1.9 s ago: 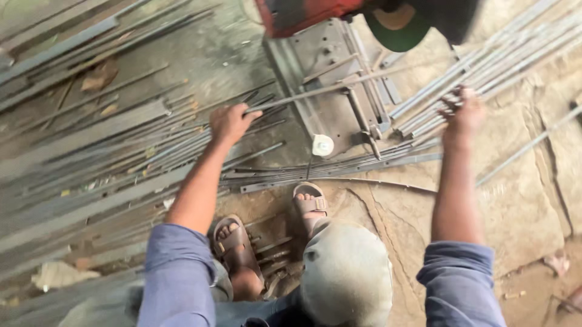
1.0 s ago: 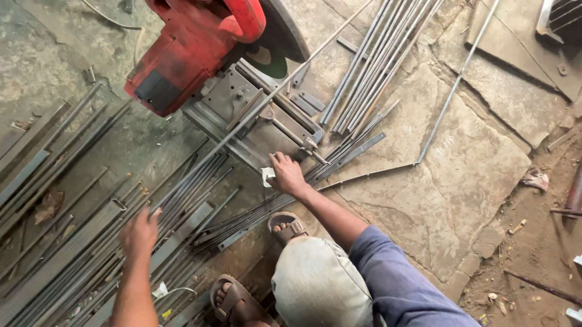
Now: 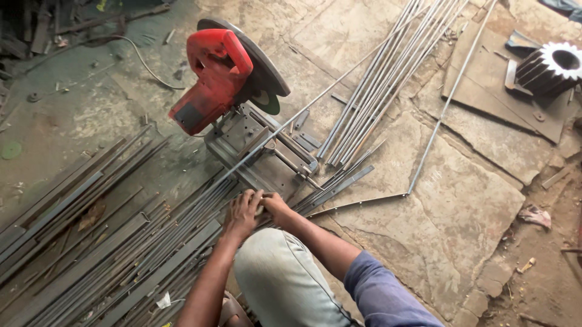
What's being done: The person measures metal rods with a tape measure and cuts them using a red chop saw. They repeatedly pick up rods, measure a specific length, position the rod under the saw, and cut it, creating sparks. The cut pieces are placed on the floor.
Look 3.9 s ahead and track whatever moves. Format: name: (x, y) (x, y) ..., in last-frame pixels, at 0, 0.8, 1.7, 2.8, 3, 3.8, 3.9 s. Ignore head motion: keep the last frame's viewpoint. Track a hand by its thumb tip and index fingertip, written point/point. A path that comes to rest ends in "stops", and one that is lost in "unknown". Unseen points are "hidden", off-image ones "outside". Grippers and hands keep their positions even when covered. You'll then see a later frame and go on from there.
white tape measure: (259, 205) (228, 226) (244, 217) (213, 227) (191, 251) (246, 216) (246, 217)
left hand: (267, 215)/(262, 191) (241, 224)/(231, 212) (262, 214)/(249, 211) (224, 226)/(215, 223) (202, 251)/(195, 247) (259, 213)/(252, 216) (258, 214)/(251, 216)
right hand: (257, 200)/(252, 199) (302, 148)/(304, 150) (279, 186)/(276, 193) (278, 166)/(277, 171) (310, 139)/(308, 142) (313, 143)/(313, 138) (312, 143)/(312, 138)

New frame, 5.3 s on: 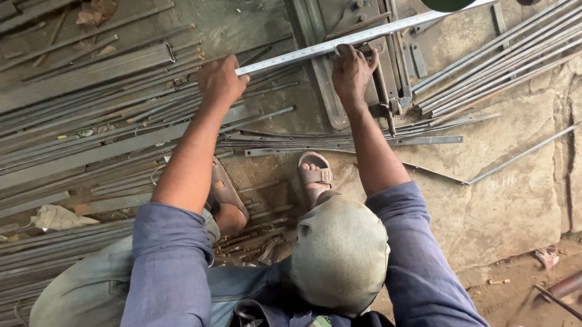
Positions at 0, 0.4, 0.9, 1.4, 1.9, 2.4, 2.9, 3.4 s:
white tape measure: (227, 74) (229, 74) (230, 75) (231, 74) (238, 72) (281, 109) (282, 128) (296, 132)
small white chalk piece: hidden hidden hidden hidden (370, 83) (376, 99) stops
left hand: (248, 79)/(235, 71) (249, 79)/(237, 70) (250, 83)/(238, 71) (250, 81)/(238, 69) (254, 78)/(241, 66) (283, 108)/(272, 103) (283, 123)/(273, 112) (304, 120)/(287, 106)
right hand: (338, 58)/(340, 46) (338, 63)/(343, 42) (336, 59)/(342, 49) (338, 57)/(337, 51) (357, 94)/(364, 85) (414, 51)/(400, 42) (412, 53)/(391, 55) (342, 92)/(323, 97)

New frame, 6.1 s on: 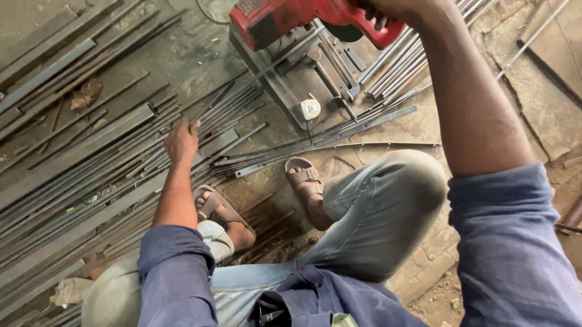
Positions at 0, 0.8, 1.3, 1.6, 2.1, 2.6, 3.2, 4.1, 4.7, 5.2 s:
red chop saw: (305, 14) (300, 43) (302, 44) (304, 44) (306, 45) (309, 34) (312, 16) (314, 21) stops
long thin metal rod: (264, 73) (255, 74) (255, 72) (258, 70) (260, 72) (247, 79) (244, 84) stops
left hand: (198, 122)/(188, 123) (205, 110)/(199, 119) (206, 109)/(196, 115) (208, 109)/(199, 115) (209, 108)/(202, 113) (210, 107)/(203, 112) (207, 107)/(199, 110) (207, 106)/(202, 111) stops
right hand: outside/(361, 16) (361, 33)/(365, 47) unknown

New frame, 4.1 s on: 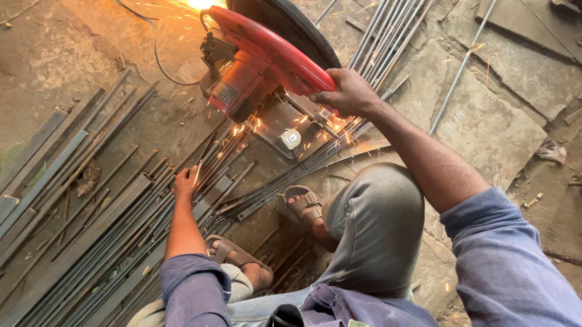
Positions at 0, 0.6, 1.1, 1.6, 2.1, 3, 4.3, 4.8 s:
red chop saw: (264, 65) (265, 65) (266, 66) (258, 56) (225, 51) stops
long thin metal rod: (223, 136) (225, 137) (226, 137) (229, 134) (228, 148) (207, 155) hidden hidden
cut metal rod piece: hidden hidden hidden hidden (295, 49) (348, 30) hidden hidden
left hand: (197, 162)/(195, 168) (199, 162)/(198, 170) (200, 164)/(198, 170) (204, 173)/(197, 193) (185, 204)/(173, 214) (160, 197)/(141, 206) unknown
right hand: (312, 99)/(318, 92) (316, 100)/(321, 90) (322, 101)/(323, 90) (288, 42)/(295, 40) (372, 8)/(363, 1) (357, 42)/(360, 31) outside outside

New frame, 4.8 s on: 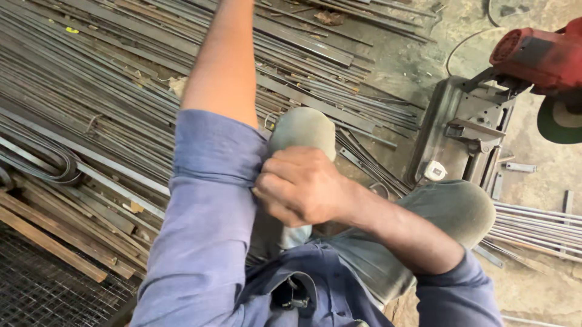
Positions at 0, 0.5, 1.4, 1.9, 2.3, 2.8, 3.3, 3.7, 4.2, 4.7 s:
pair of long metal rods: hidden hidden (400, 20) (379, 28) (358, 41) (330, 108) (389, 107) (383, 100) (387, 102) (419, 132)
right hand: (258, 196)/(268, 191) (271, 205)/(273, 191) (416, 180)/(423, 174) (393, 178)/(399, 176) (369, 159)/(371, 159) (419, 122)/(408, 116) (505, 116)/(491, 112) (489, 101)/(473, 106) (496, 113)/(475, 114) (477, 190)/(495, 190)

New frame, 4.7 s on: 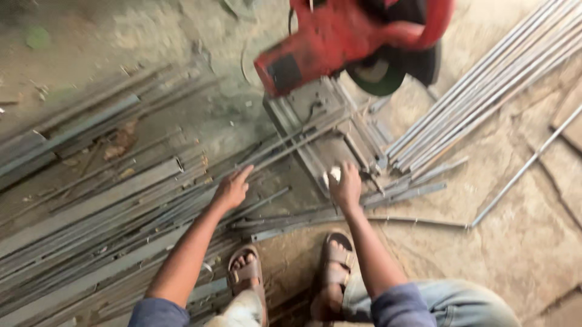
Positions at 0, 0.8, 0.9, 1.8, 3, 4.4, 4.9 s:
white tape measure: (333, 175) (333, 175) (333, 175) (333, 175) (341, 157) (328, 160) (304, 151)
pair of long metal rods: (277, 152) (254, 146) (254, 146) (254, 146) (285, 131) (325, 92) (353, 92)
left hand: (245, 185)/(248, 166) (213, 235)/(203, 219) (190, 237)/(182, 223) (166, 221)/(156, 197) (254, 166)/(253, 145) (223, 148)/(210, 150) (265, 140)/(255, 124)
right hand: (330, 173)/(337, 161) (355, 237)/(365, 231) (352, 243)/(362, 241) (336, 201)/(342, 194) (335, 166)/(345, 144) (350, 155)/(344, 155) (326, 154)/(329, 145)

